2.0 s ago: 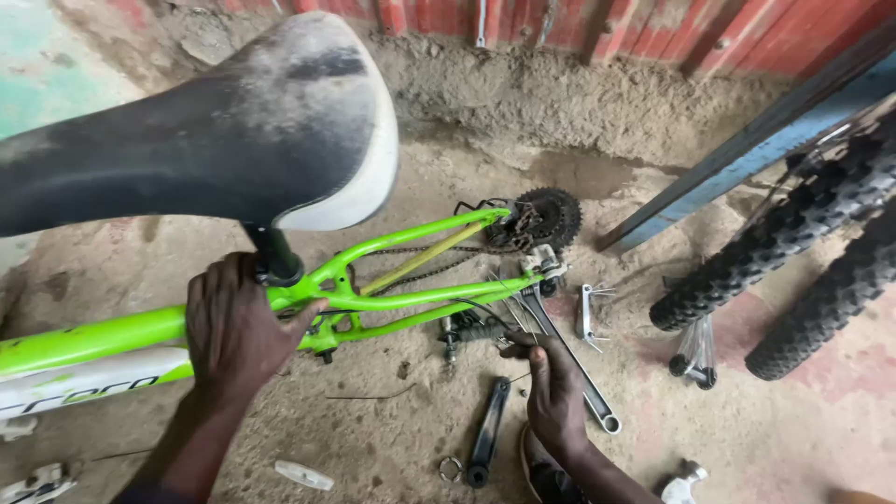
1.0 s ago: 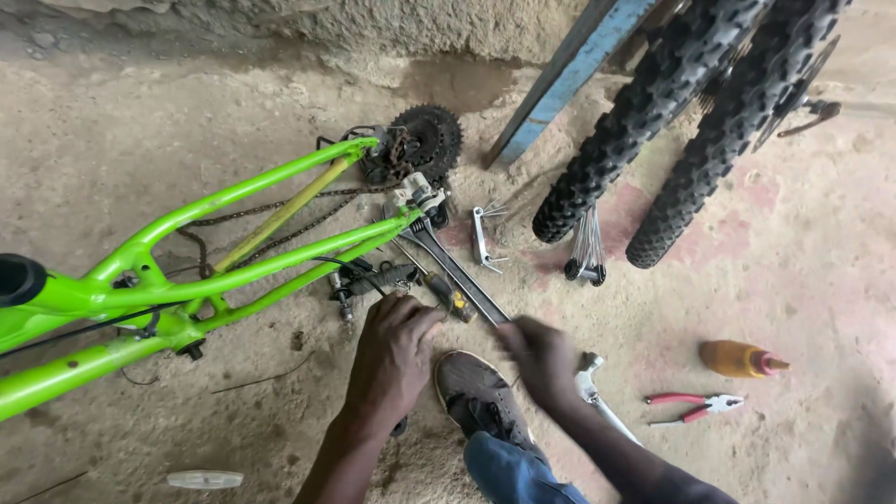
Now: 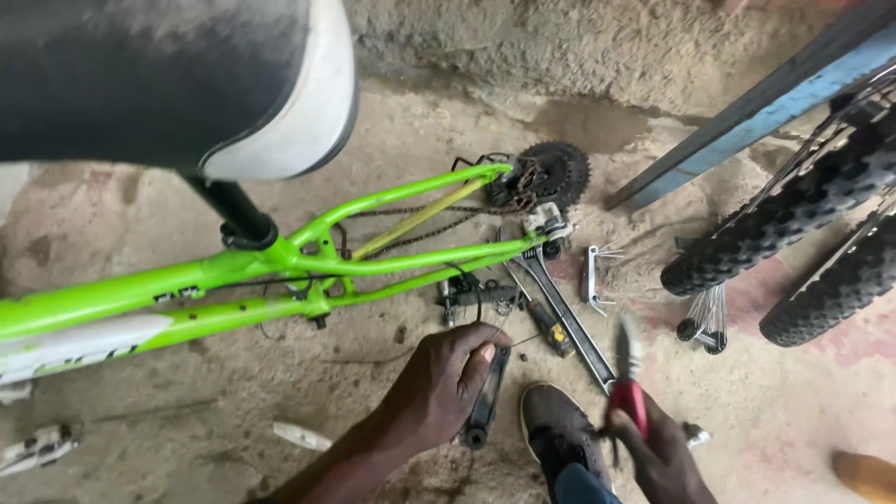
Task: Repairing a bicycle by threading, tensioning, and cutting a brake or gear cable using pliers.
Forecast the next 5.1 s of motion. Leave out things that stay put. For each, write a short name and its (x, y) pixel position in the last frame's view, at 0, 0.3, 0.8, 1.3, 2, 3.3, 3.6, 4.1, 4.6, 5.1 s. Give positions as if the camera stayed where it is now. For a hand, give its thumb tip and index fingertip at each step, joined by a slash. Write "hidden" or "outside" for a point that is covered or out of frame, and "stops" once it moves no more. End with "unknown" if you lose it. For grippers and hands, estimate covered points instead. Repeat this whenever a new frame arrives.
red-handled pliers: (627, 385) (532, 380) (535, 372) (528, 378) (521, 378) (519, 380) (518, 379) (520, 398) (534, 385) (534, 383)
bicycle cable with black housing: (477, 293) (471, 290) (459, 295) (455, 297) (452, 292) (457, 288) (455, 288) (461, 292) (460, 294) (466, 289)
left hand: (487, 357)/(501, 349) (461, 340)/(480, 358) (481, 352)/(483, 350) (473, 358)/(490, 354) (478, 347)/(486, 374) (474, 356)/(479, 336) (477, 354)/(481, 344) (480, 362)/(475, 347) (489, 364)/(491, 359) (496, 358)/(486, 344)
right hand: (615, 418)/(607, 398) (547, 415)/(537, 404) (554, 414)/(551, 392) (550, 413)/(544, 404) (543, 406)/(544, 405) (541, 416)/(548, 404) (538, 413)/(546, 400) (545, 430)/(541, 452) (558, 423)/(559, 402) (557, 419)/(556, 392)

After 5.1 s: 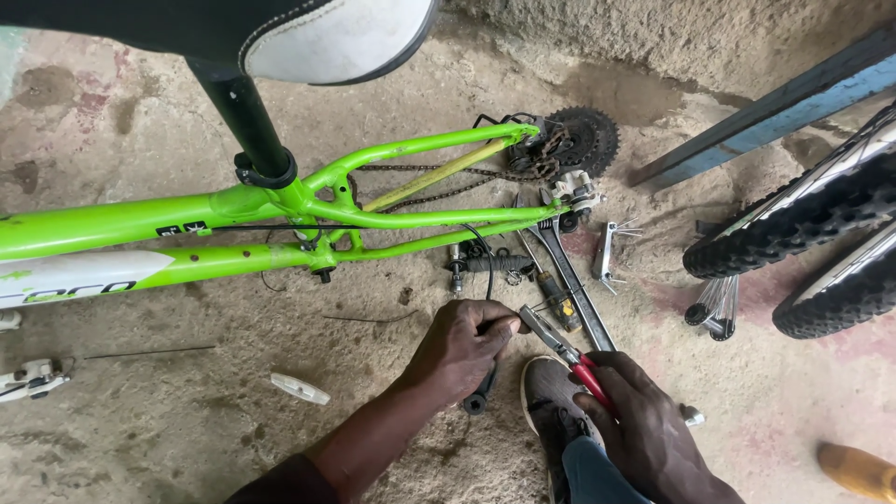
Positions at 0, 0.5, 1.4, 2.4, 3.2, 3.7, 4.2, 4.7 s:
red-handled pliers: (571, 357) (571, 361) (571, 371) (577, 367) (617, 354) (629, 353) (624, 354) (618, 352)
bicycle cable with black housing: (490, 260) (491, 263) (493, 267) (499, 269) (526, 260) (513, 258) (511, 261) (517, 257)
left hand: (516, 333)/(505, 318) (517, 338)/(511, 322) (518, 333)/(513, 357) (520, 324)/(524, 349) (568, 322)/(588, 299) (580, 313)/(586, 304) (578, 322)/(578, 335) (581, 311)/(574, 335)
right hand: (578, 397)/(577, 371) (577, 397)/(580, 388) (580, 411)/(578, 423) (581, 405)/(575, 401) (593, 376)/(594, 381) (623, 384)/(612, 377) (623, 382)/(609, 383) (612, 379)/(613, 386)

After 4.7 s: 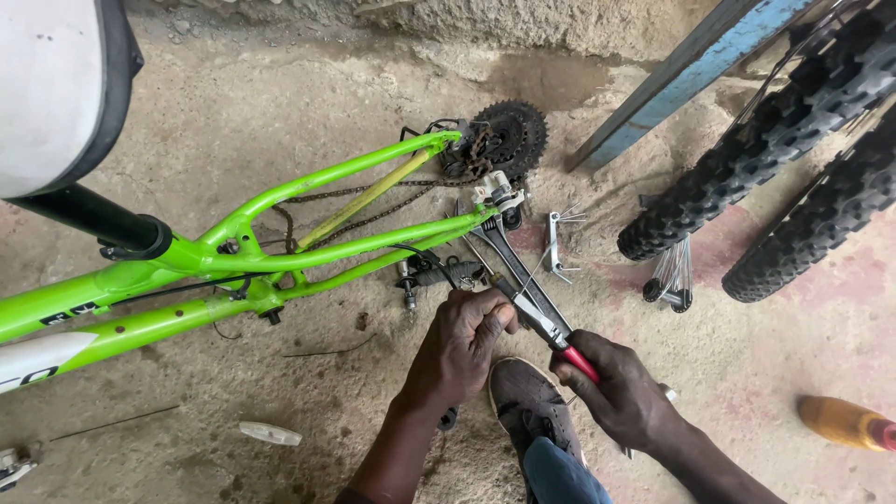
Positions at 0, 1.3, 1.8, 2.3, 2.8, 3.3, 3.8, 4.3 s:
red-handled pliers: (560, 342) (571, 325) (566, 328) (568, 328) (569, 330) (568, 330) (554, 325) (560, 335)
left hand: (507, 311)/(509, 334) (494, 294)/(511, 281) (498, 309)/(519, 287) (501, 314)/(522, 292) (497, 316)/(520, 294) (494, 316)/(520, 294) (501, 308)/(516, 311) (498, 298)/(510, 291)
right hand: (556, 371)/(561, 376) (565, 351)/(549, 364) (558, 356)/(549, 361) (564, 357)/(559, 366) (565, 359)/(562, 375) (567, 362)/(559, 373) (562, 344)/(565, 345) (554, 360)/(542, 374)

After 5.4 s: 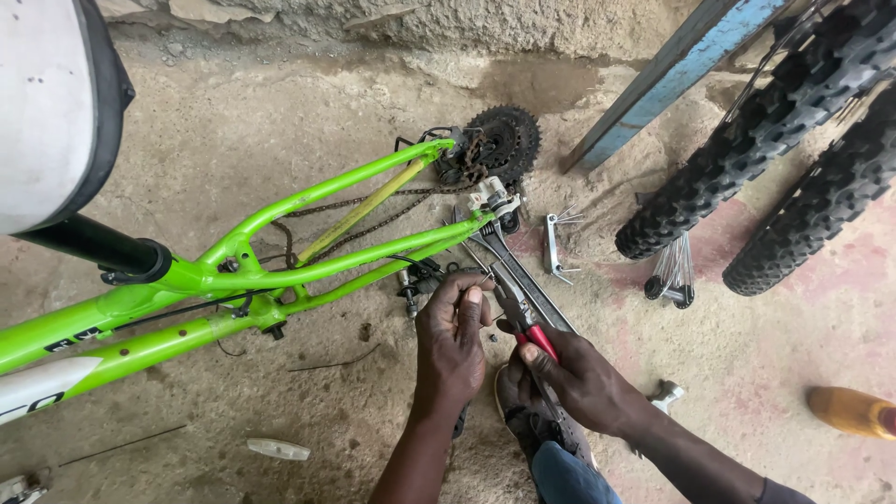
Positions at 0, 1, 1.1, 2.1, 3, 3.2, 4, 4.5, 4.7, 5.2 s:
right hand: (522, 350)/(521, 379) (525, 345)/(521, 356) (530, 345)/(523, 360) (520, 346)/(514, 353) (523, 342)/(528, 315) (543, 338)/(545, 298) (539, 351)/(537, 368) (527, 342)/(528, 343) (528, 340)/(532, 320) (542, 362)/(532, 367)

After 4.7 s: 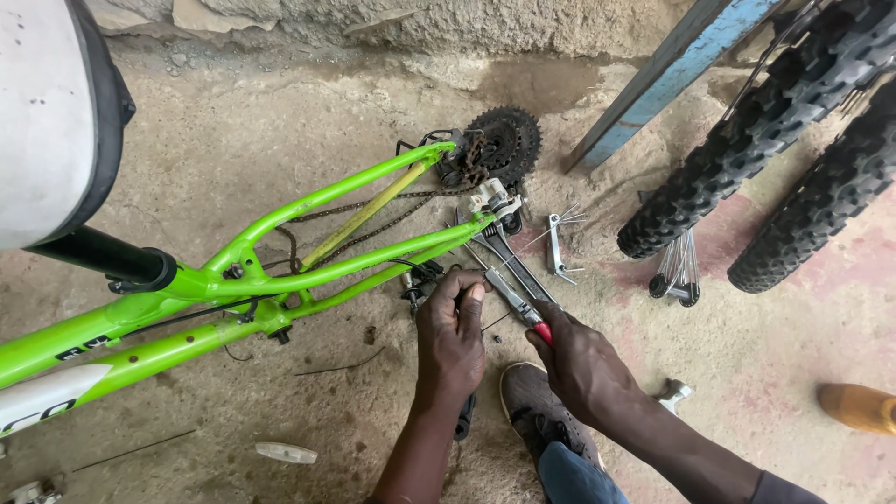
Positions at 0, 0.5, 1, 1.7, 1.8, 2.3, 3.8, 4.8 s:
right hand: (529, 337)/(533, 318) (543, 359)/(533, 365) (533, 349)/(533, 368) (533, 333)/(547, 309) (530, 334)/(533, 324) (540, 346)/(534, 356) (559, 319)/(563, 292) (542, 338)/(537, 346)

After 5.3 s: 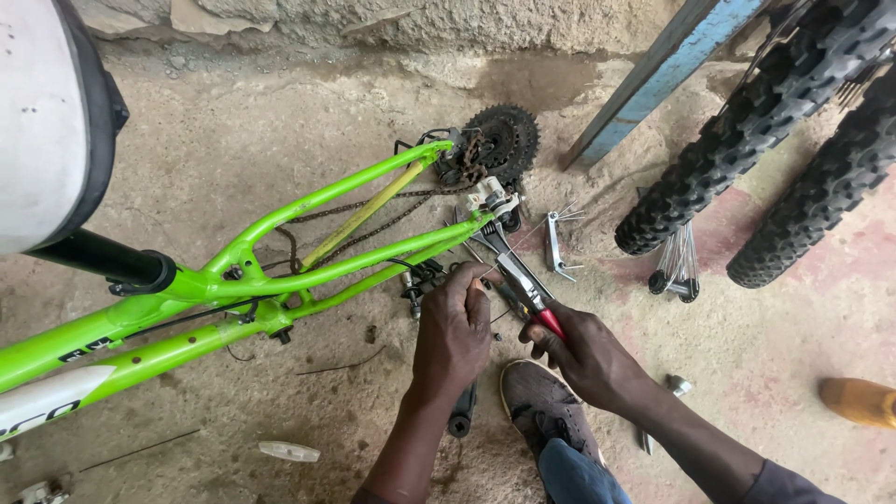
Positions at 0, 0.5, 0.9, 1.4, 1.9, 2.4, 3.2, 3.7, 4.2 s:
red-handled pliers: (538, 304) (528, 296) (516, 299) (501, 288) (499, 282) (506, 273) (487, 270) (500, 280) (531, 273)
bicycle cable with black housing: (420, 272) (417, 271) (405, 264) (398, 262) (397, 263) (396, 261) (439, 245) (445, 258) (406, 264)
left hand: (469, 289)/(496, 284) (461, 288)/(487, 292) (461, 278)/(480, 283) (448, 267)/(471, 274) (451, 273)/(473, 281) (450, 266)/(465, 262) (439, 251)/(448, 261) (444, 267)/(445, 271) (463, 270)/(485, 264)
right hand: (533, 332)/(527, 322) (532, 322)/(535, 300) (513, 328)/(512, 300) (496, 313)/(497, 260) (493, 303)/(493, 256) (494, 296)/(497, 257) (483, 287)/(484, 235) (505, 302)/(500, 292) (525, 305)/(533, 299)

